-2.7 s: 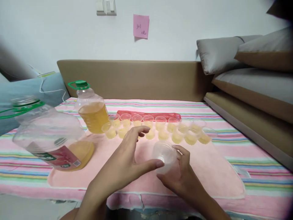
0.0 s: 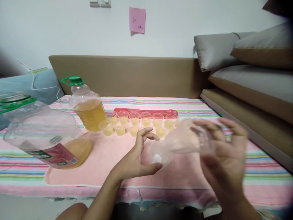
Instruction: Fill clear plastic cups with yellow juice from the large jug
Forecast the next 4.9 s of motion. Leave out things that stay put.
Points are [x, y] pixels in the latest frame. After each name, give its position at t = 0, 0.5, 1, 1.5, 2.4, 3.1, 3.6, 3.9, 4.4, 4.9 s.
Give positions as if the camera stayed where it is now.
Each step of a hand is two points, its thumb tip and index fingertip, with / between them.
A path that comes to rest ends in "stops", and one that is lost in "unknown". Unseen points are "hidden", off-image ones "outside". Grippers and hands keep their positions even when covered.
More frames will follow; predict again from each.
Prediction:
stack of clear plastic cups: [159, 155] [158, 153] [159, 153] [159, 155] [160, 156] [164, 159] [162, 161] [163, 161] [184, 145] [252, 126]
clear plastic cup: [189, 138] [180, 143] [179, 147] [177, 148] stops
left hand: [161, 167]/[152, 131] [159, 164]/[152, 132] [159, 159]/[152, 131] [128, 127]/[132, 137] [132, 128]/[130, 127] [152, 160]/[150, 139] [158, 180]/[153, 143] [156, 178]/[153, 143] [139, 148]/[141, 129] [136, 141]/[141, 129]
right hand: [201, 152]/[217, 124] [177, 143]/[188, 132] [176, 149]/[185, 137] [182, 155]/[191, 137] [161, 168]/[169, 137] [166, 173]/[171, 139] [162, 174]/[168, 140] [164, 172]/[166, 141] [177, 158]/[193, 121] [230, 130]/[275, 120]

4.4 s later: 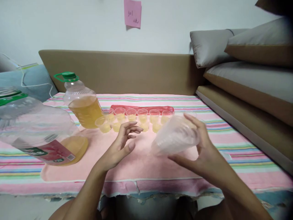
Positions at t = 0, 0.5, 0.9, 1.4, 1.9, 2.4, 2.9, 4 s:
stack of clear plastic cups: [176, 136] [239, 119] [232, 125] [229, 125] [236, 130] stops
clear plastic cup: [171, 141] [171, 141] [171, 141] [171, 141] [171, 141] [170, 143] [160, 144] [150, 149]
left hand: [134, 142]/[137, 124] [132, 136]/[137, 124] [131, 136]/[138, 128] [130, 137]/[137, 130] [131, 132]/[136, 141] [119, 132]/[124, 143] [118, 134]/[122, 143] outside
right hand: [171, 150]/[186, 115] [222, 124]/[261, 114] [223, 123]/[253, 119] [219, 129]/[248, 121] [243, 124]/[265, 122] [170, 147]/[179, 132] [161, 145]/[170, 128] [144, 198]/[143, 185]

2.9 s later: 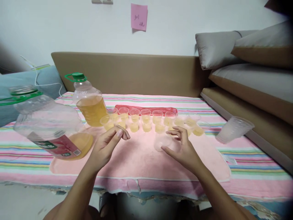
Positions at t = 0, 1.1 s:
clear plastic cup: [162, 144] [152, 148]
left hand: [122, 131]/[125, 140] [7, 129]/outside
right hand: [163, 145]/[173, 129] [145, 194]/[144, 182]

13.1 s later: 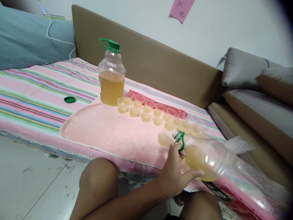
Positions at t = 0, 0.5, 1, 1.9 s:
large juice jug with pink label: [227, 171] [231, 171] [187, 151] [76, 80]
left hand: [208, 179]/[185, 148] [213, 171]/[190, 138] [209, 82]/[184, 77] [66, 36]/[24, 15]

